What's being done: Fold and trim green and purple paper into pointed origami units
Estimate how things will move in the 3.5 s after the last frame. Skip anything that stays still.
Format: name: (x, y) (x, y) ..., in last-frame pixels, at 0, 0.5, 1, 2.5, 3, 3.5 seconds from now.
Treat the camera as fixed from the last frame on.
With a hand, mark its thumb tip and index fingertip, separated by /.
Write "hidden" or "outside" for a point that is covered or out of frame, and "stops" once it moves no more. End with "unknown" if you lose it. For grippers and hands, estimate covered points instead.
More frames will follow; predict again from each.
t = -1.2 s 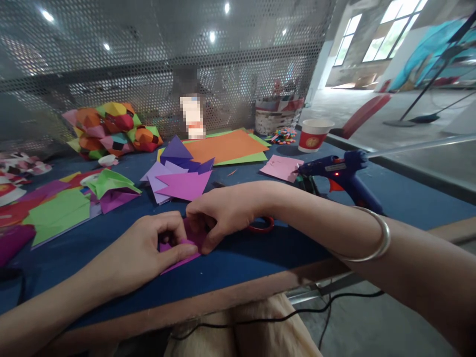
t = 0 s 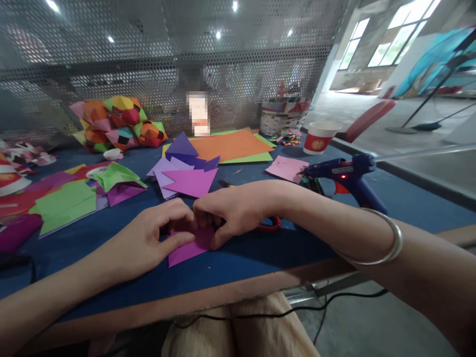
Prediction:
folded purple paper square: (192, 243) (193, 240) (195, 239) (178, 244) (178, 247) (188, 241)
red and yellow handled scissors: (265, 222) (265, 222) (265, 222) (187, 223) (182, 219) (208, 211)
left hand: (192, 230)/(191, 236) (157, 249)/(196, 261) (161, 253)/(201, 252) (171, 240)/(193, 221) (167, 237)/(198, 205) (167, 241)/(197, 212)
right hand: (213, 251)/(205, 235) (215, 249)/(207, 230) (248, 205)/(248, 206) (158, 236)/(183, 219) (163, 237)/(174, 224) (192, 224)/(200, 214)

